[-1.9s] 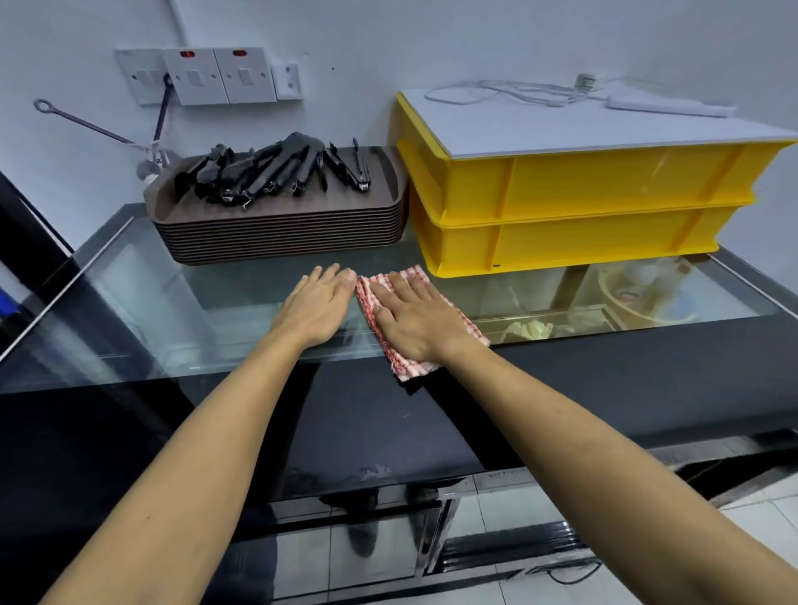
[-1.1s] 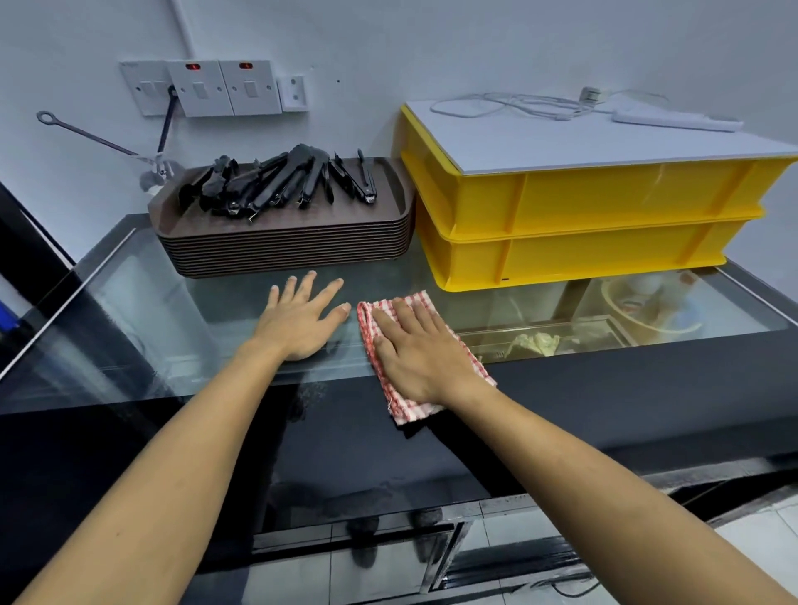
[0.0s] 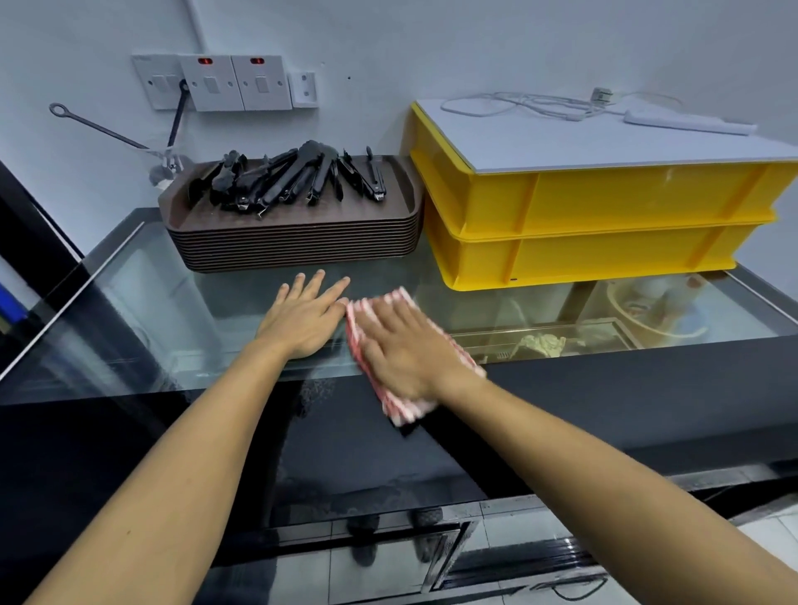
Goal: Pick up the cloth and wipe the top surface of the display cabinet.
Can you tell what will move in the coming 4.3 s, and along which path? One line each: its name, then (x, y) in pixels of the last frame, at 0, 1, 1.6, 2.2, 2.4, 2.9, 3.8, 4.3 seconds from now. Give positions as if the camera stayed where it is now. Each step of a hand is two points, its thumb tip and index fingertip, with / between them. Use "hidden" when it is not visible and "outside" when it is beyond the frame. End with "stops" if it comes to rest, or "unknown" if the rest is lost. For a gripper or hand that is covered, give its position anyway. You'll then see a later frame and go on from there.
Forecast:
red and white checkered cloth: (409, 355) (475, 347) (442, 364) (393, 406) (431, 483) (394, 472) (491, 385) (453, 406)
left hand: (342, 298)/(344, 274) (340, 304)/(341, 281) (335, 308)/(340, 286) (323, 316)/(330, 292) (321, 321)/(327, 295) (319, 327)/(323, 299) (318, 324)/(320, 300) (286, 315)/(290, 292)
right hand: (366, 333)/(362, 301) (435, 323)/(436, 297) (399, 344)/(395, 309) (348, 385)/(342, 343) (381, 470)/(359, 411) (341, 457)/(330, 401) (453, 360)/(449, 322) (405, 383)/(402, 339)

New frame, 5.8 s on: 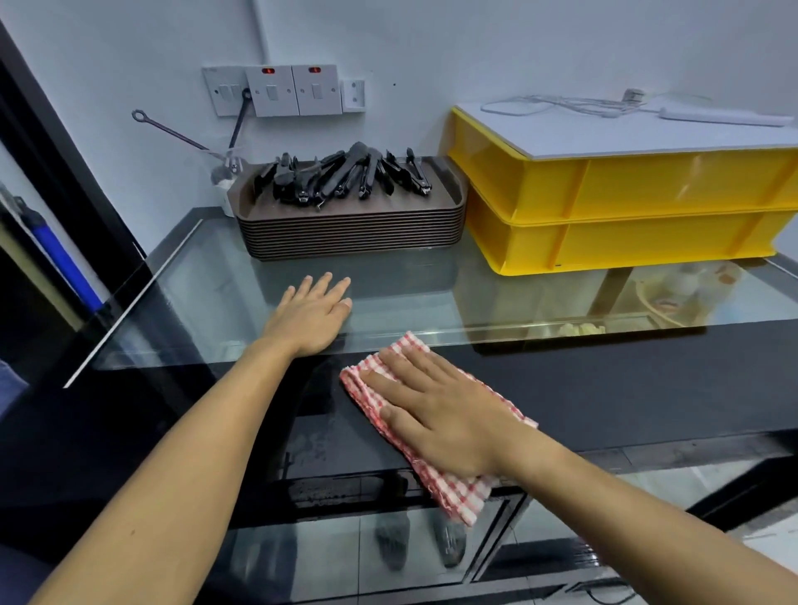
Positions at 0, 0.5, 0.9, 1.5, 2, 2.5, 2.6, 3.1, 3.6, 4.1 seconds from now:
red and white checkered cloth: (436, 422) (436, 386) (452, 316) (454, 295) (466, 292) (482, 305) (459, 294) (459, 332) (397, 373) (385, 335)
left hand: (344, 299)/(345, 276) (345, 299)/(345, 275) (343, 292)/(349, 271) (341, 284)/(342, 263) (335, 279)/(334, 259) (329, 282)/(333, 262) (329, 280)/(334, 262) (328, 278)/(333, 261) (319, 278)/(321, 261) (315, 277)/(320, 261)
right hand: (383, 405)/(364, 361) (393, 373)/(372, 338) (418, 302)/(410, 278) (422, 280)/(417, 259) (437, 274)/(433, 253) (450, 288)/(442, 265) (432, 278)/(429, 257) (424, 320)/(406, 298) (358, 365)/(335, 333) (345, 313)/(343, 286)

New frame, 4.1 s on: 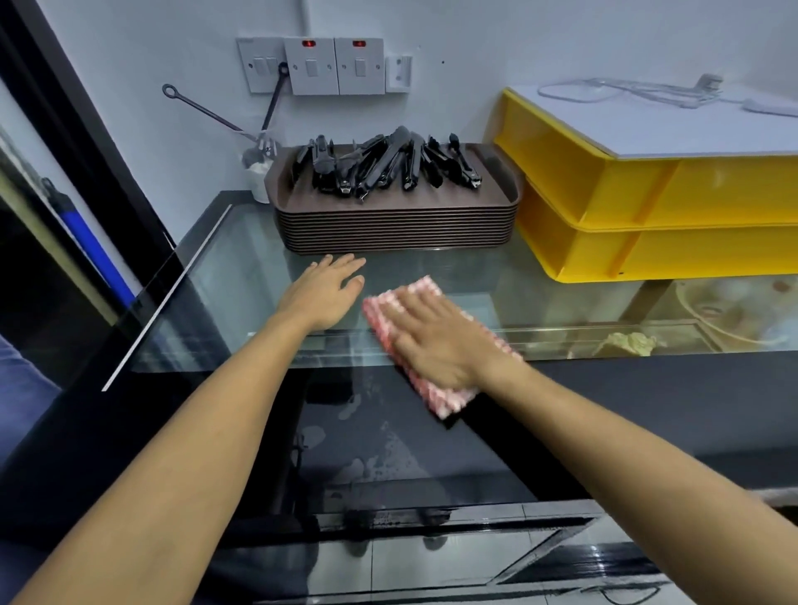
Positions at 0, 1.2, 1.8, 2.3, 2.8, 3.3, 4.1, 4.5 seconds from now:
red and white checkered cloth: (436, 346) (402, 420) (417, 434) (443, 361) (454, 350) (506, 321) (430, 319) (521, 318)
right hand: (396, 321)/(391, 289) (352, 404)/(337, 355) (367, 417)/(350, 366) (400, 336)/(399, 300) (409, 329)/(406, 296) (474, 299)/(469, 270) (393, 299)/(391, 270) (490, 296)/(484, 269)

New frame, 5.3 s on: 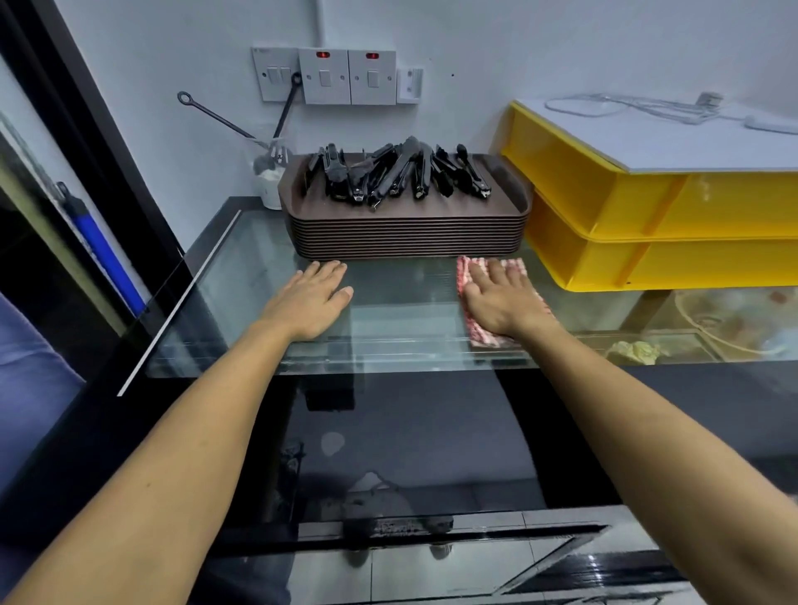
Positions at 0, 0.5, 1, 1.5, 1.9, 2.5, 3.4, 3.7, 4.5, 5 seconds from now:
red and white checkered cloth: (500, 302) (522, 389) (415, 348) (452, 341) (494, 392) (508, 385) (408, 408) (485, 394) (451, 352) (452, 383)
left hand: (346, 287)/(341, 261) (343, 284)/(341, 262) (339, 278)/(342, 262) (343, 286)/(342, 264) (341, 291)/(340, 269) (331, 302)/(334, 279) (332, 302)/(334, 278) (332, 302)/(335, 277) (318, 300)/(323, 276) (311, 295)/(295, 267)
right hand: (471, 283)/(475, 261) (478, 367)/(462, 328) (377, 328)/(374, 294) (417, 314)/(420, 290) (449, 371)/(438, 328) (465, 359)/(462, 321) (362, 376)/(367, 332) (439, 369)/(442, 326) (412, 330)/(419, 298) (411, 361)/(408, 321)

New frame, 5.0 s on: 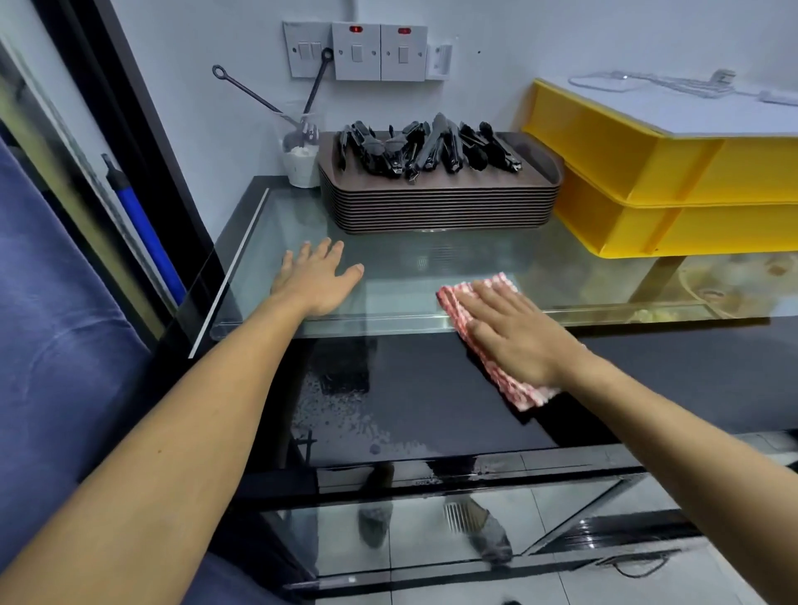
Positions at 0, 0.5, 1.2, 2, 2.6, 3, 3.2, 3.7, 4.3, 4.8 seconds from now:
red and white checkered cloth: (509, 339) (464, 395) (503, 355) (505, 299) (487, 311) (426, 411) (471, 324) (476, 345) (496, 329) (378, 342)
left hand: (358, 264)/(337, 240) (358, 265)/(337, 239) (358, 264)/(341, 238) (337, 260)/(339, 240) (333, 257)/(340, 239) (332, 258)/(339, 239) (334, 257)/(340, 238) (332, 258)/(338, 239) (331, 263)/(334, 241) (304, 253)/(310, 235)
right hand: (471, 318)/(460, 284) (417, 382)/(391, 337) (460, 336)/(443, 298) (470, 278)/(465, 250) (447, 292)/(439, 267) (380, 416)/(346, 371) (435, 305)/(425, 273) (431, 334)/(418, 295) (453, 314)/(439, 280) (334, 333)/(317, 298)

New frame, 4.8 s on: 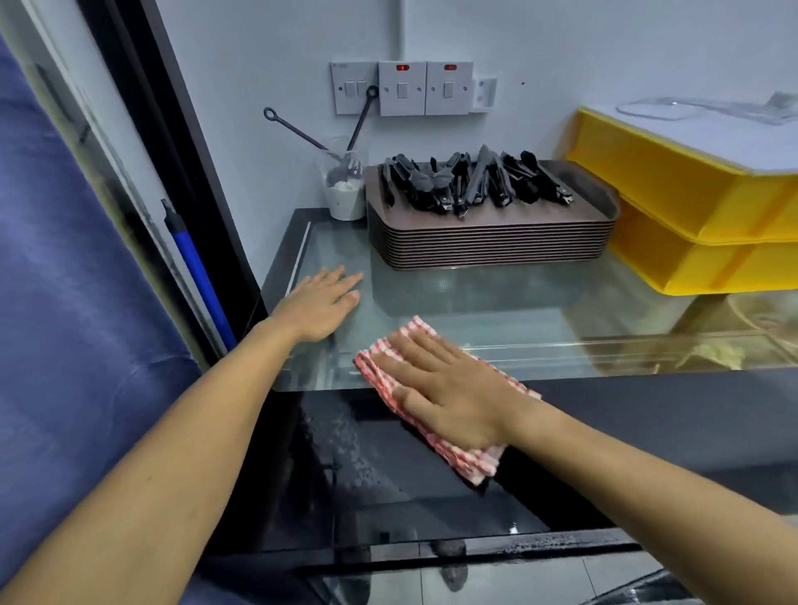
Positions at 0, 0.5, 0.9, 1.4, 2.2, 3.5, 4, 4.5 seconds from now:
red and white checkered cloth: (444, 395) (421, 364) (502, 367) (515, 399) (463, 370) (434, 336) (477, 358) (441, 425)
left hand: (354, 292)/(358, 272) (353, 292)/(357, 271) (353, 295)/(355, 274) (352, 294)/(355, 274) (352, 295)/(355, 273) (341, 292)/(352, 275) stops
right hand: (399, 387)/(376, 346) (381, 338)/(379, 305) (462, 350)/(453, 315) (468, 380)/(449, 340) (423, 344)/(428, 312) (391, 314)/(400, 286) (434, 324)/(438, 300) (387, 397)/(382, 352)

